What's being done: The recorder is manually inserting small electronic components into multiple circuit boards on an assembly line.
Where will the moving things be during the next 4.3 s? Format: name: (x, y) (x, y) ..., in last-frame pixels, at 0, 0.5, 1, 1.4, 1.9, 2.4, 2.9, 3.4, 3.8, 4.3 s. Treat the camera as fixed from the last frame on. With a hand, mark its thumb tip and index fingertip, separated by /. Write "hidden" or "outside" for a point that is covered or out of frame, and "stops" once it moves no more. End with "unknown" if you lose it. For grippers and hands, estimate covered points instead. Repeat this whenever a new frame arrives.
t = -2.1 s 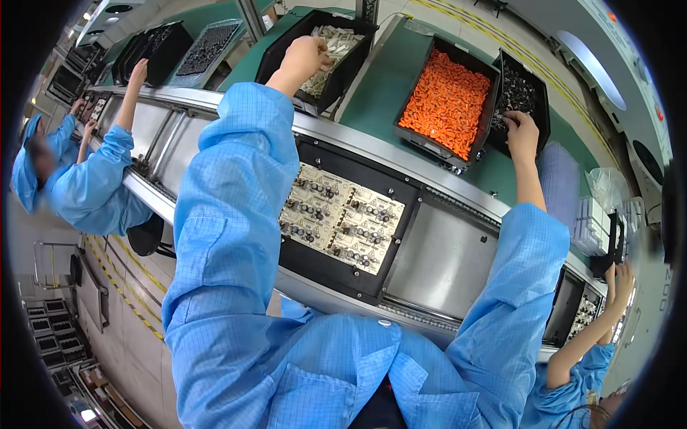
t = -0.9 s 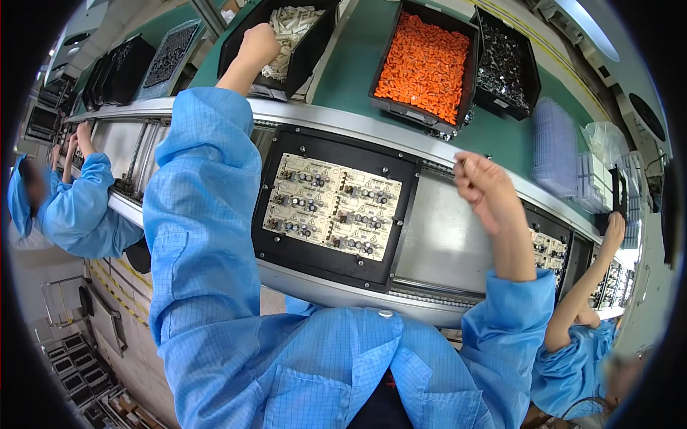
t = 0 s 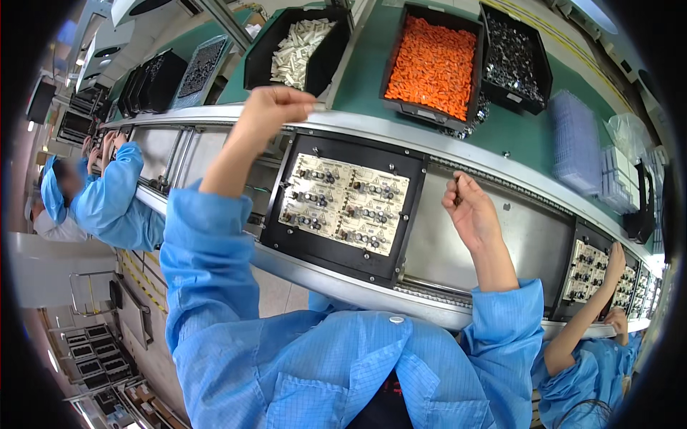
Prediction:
white plastic connector: (320, 106) (335, 169) hidden hidden hidden hidden hidden hidden hidden hidden
white plastic connector: hidden hidden hidden hidden hidden hidden (288, 62) (351, 181) (361, 185) (364, 192)
small black and metal component: (456, 177) (455, 177) (458, 172) (460, 173) (448, 183) (439, 186) (418, 192) (433, 189) (420, 177) hidden
left hand: (309, 109)/(312, 101) (345, 170)/(337, 167) (348, 176)/(342, 178) (356, 179)/(349, 179) (288, 61)/(279, 68) (298, 62)/(287, 65) (286, 64)/(281, 63) (352, 178)/(359, 170) (357, 187)/(362, 184) (365, 195)/(367, 185)
right hand: (462, 179)/(454, 176) (462, 176)/(454, 173) (464, 174)/(457, 168) (467, 173)/(459, 169) (456, 181)/(447, 174) (443, 185)/(439, 177) (426, 192)/(422, 184) (441, 192)/(439, 185) (430, 187)/(424, 172) (426, 185)/(418, 171)

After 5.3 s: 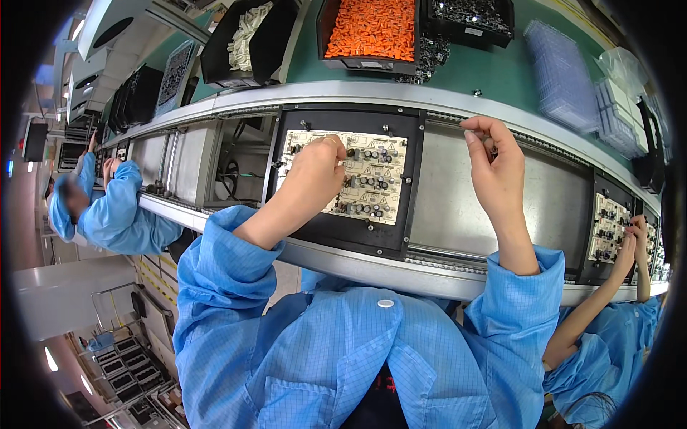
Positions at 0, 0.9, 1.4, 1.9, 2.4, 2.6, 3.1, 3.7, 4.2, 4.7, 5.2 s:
white plastic connector: hidden hidden hidden hidden (302, 167) (327, 195) (334, 191) (333, 209) (333, 224) hidden hidden
small black and metal component: hidden (435, 166) (438, 170) (446, 165) (440, 162) (423, 163) (409, 161) (405, 168) (412, 165) hidden hidden
left hand: (335, 167)/(338, 160) (251, 51)/(244, 48) (240, 51)/(238, 46) (234, 45)/(232, 39) (305, 148)/(315, 147) (328, 191)/(336, 185) (321, 193)/(332, 188) (308, 208)/(322, 206) (326, 204)/(324, 202) (338, 226)/(332, 219) (328, 210)/(340, 200)
right hand: (470, 135)/(466, 123) (445, 154)/(435, 151) (447, 163)/(437, 161) (452, 162)/(444, 158) (445, 165)/(438, 155) (431, 164)/(423, 154) (418, 167)/(408, 150) (415, 176)/(412, 162) (422, 176)/(417, 159) (419, 171)/(407, 151) (462, 163)/(462, 149)

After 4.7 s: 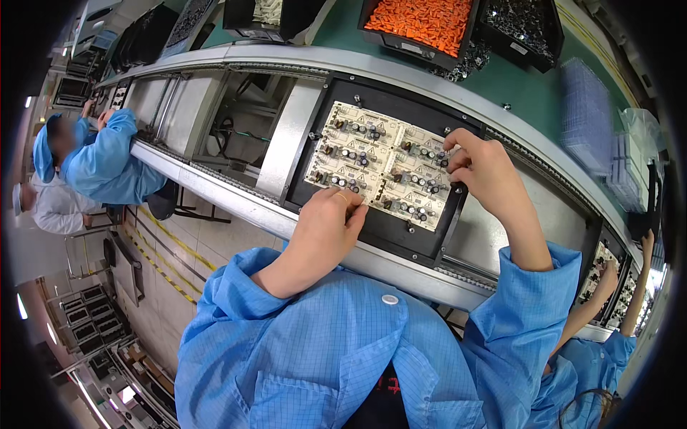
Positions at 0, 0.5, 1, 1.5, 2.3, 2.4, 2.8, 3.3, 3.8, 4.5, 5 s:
white plastic connector: hidden hidden hidden hidden hidden hidden outside (337, 100) (344, 110) (356, 122) hidden
left hand: (364, 212)/(358, 203) (358, 194)/(374, 185) (366, 198)/(376, 190) (366, 205)/(372, 194) outside outside outside (338, 109)/(343, 95) (345, 111)/(351, 105) (356, 118)/(352, 119) (370, 119)/(361, 118)
right hand: (457, 171)/(449, 149) (500, 175)/(503, 162) (511, 182)/(515, 169) (515, 183)/(518, 168) (481, 238)/(482, 224) (480, 237)/(482, 225) (486, 223)/(486, 209) (481, 220)/(479, 202) (484, 223)/(476, 204) (518, 109)/(513, 96) (512, 99)/(515, 93)

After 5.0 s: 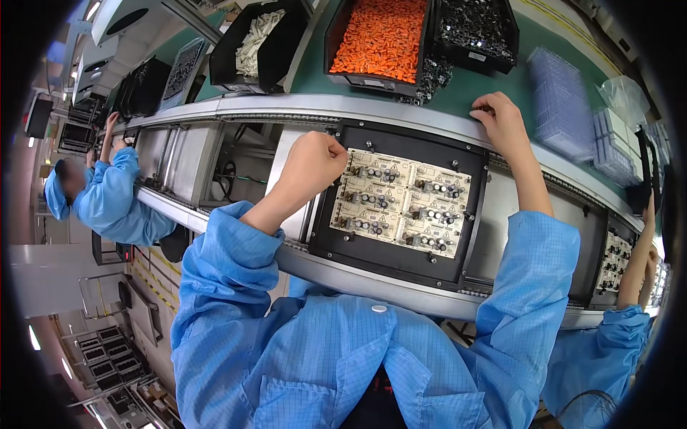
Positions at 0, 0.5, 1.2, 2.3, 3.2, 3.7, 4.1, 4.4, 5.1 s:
white plastic connector: hidden hidden hidden hidden hidden (264, 81) (331, 146) (354, 187) hidden
left hand: (345, 156)/(339, 156) (340, 156)/(338, 158) (351, 156)/(348, 157) (249, 56)/(245, 56) (242, 55)/(240, 51) (265, 82)/(266, 71) (326, 147)/(329, 140) (350, 187)/(349, 182) (364, 195)/(362, 195)
right hand: (477, 111)/(480, 105) (471, 112)/(478, 103) (480, 97)/(479, 88) (443, 87)/(436, 76) (441, 173)/(438, 164) (438, 174)/(434, 161) (437, 175)/(433, 161) (451, 120)/(448, 107) (453, 87)/(449, 79)

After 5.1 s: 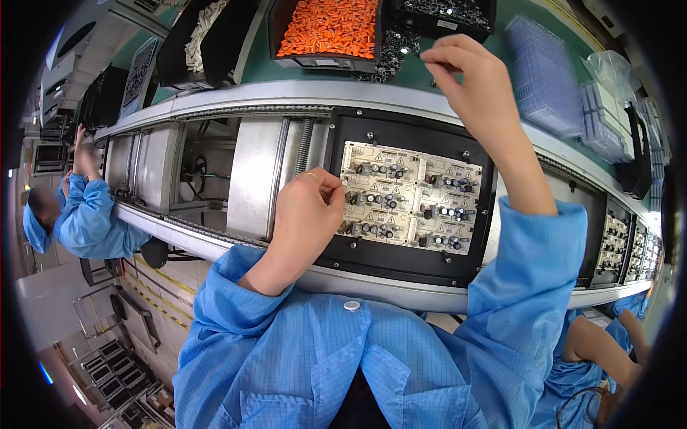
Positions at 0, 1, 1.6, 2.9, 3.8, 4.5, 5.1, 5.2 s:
white plastic connector: hidden hidden hidden hidden hidden (209, 59) (269, 115) (279, 132)
small black and metal component: hidden (477, 165) (472, 171) (510, 175) hidden (412, 181) stops
left hand: (338, 192)/(336, 191) (336, 185)/(329, 174) (334, 179)/(327, 172) (327, 194)/(325, 192) (230, 76)/(226, 65) (194, 57)/(193, 52) (254, 116)/(265, 109) (266, 133)/(277, 131)
right hand: (433, 64)/(429, 56) (486, 177)/(480, 161) (483, 180)/(477, 164) (517, 180)/(512, 167) (472, 220)/(457, 213) (429, 194)/(413, 173) stops

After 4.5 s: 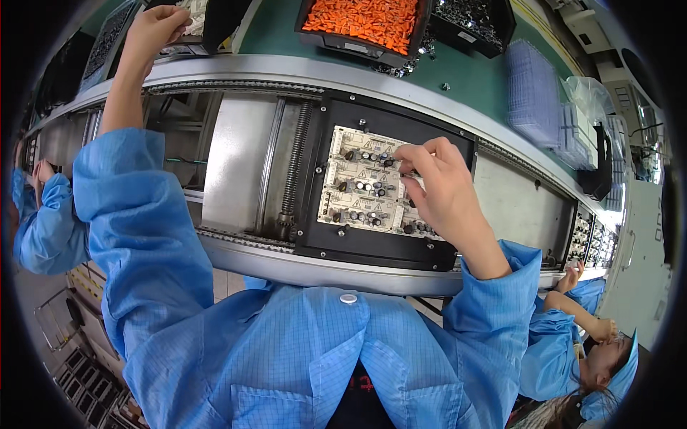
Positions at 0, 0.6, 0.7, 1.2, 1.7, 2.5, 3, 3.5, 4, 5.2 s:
white plastic connector: (187, 20) (257, 78) (266, 96) (302, 154) (328, 188) hidden hidden hidden hidden hidden
small black and metal component: hidden hidden hidden hidden hidden hidden (419, 200) (401, 201) hidden hidden
left hand: (171, 17)/(172, 10) (241, 76)/(252, 71) (252, 96)/(263, 96) (297, 146)/(299, 137) (323, 193)/(325, 181) (325, 207)/(324, 204) (329, 202)/(330, 198) (327, 199)/(328, 196) (334, 202)/(335, 199) (346, 187)/(345, 180)
right hand: (414, 178)/(404, 154) (417, 177)/(407, 156) (416, 177)/(405, 159) (426, 168)/(416, 153) (457, 84)/(455, 70) (463, 82)/(461, 69) (434, 206)/(431, 190) (409, 208)/(404, 194) (440, 193)/(440, 172) (429, 194)/(424, 171)

